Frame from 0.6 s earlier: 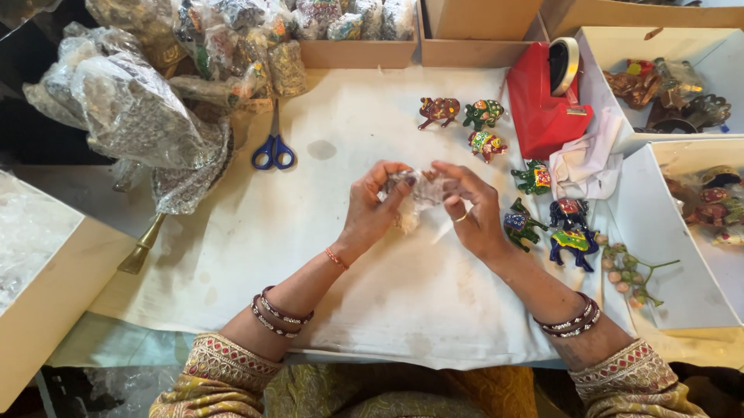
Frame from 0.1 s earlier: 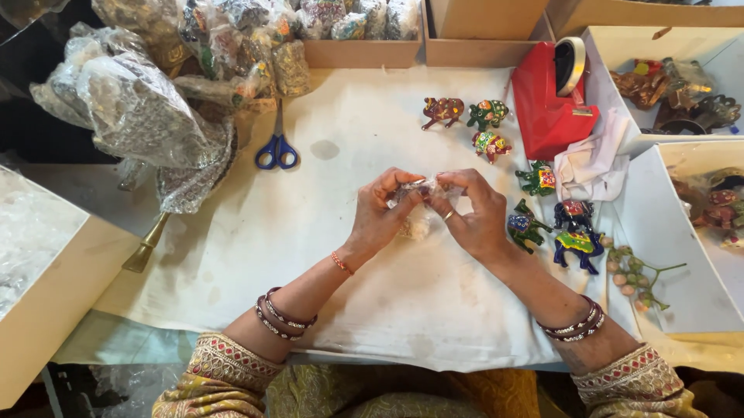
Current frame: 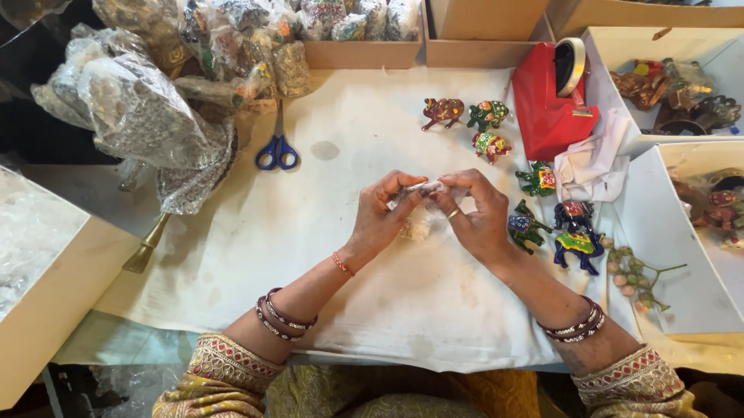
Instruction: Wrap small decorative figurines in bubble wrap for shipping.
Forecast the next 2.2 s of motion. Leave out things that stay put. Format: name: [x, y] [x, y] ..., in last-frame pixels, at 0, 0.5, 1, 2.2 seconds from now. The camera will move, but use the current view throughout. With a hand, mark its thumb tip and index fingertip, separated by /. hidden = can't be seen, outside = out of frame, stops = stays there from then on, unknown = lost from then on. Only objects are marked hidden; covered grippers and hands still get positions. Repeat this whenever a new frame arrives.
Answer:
small figurine in clear bubble wrap: [422, 202] [427, 200] [422, 199] [440, 217]
left hand: [421, 193]/[422, 185] [419, 188]/[417, 182] [414, 186]/[414, 181] [431, 207]/[450, 183]
right hand: [435, 194]/[445, 179] [452, 181]/[458, 165] [445, 186]/[449, 182] [450, 187]/[449, 181]

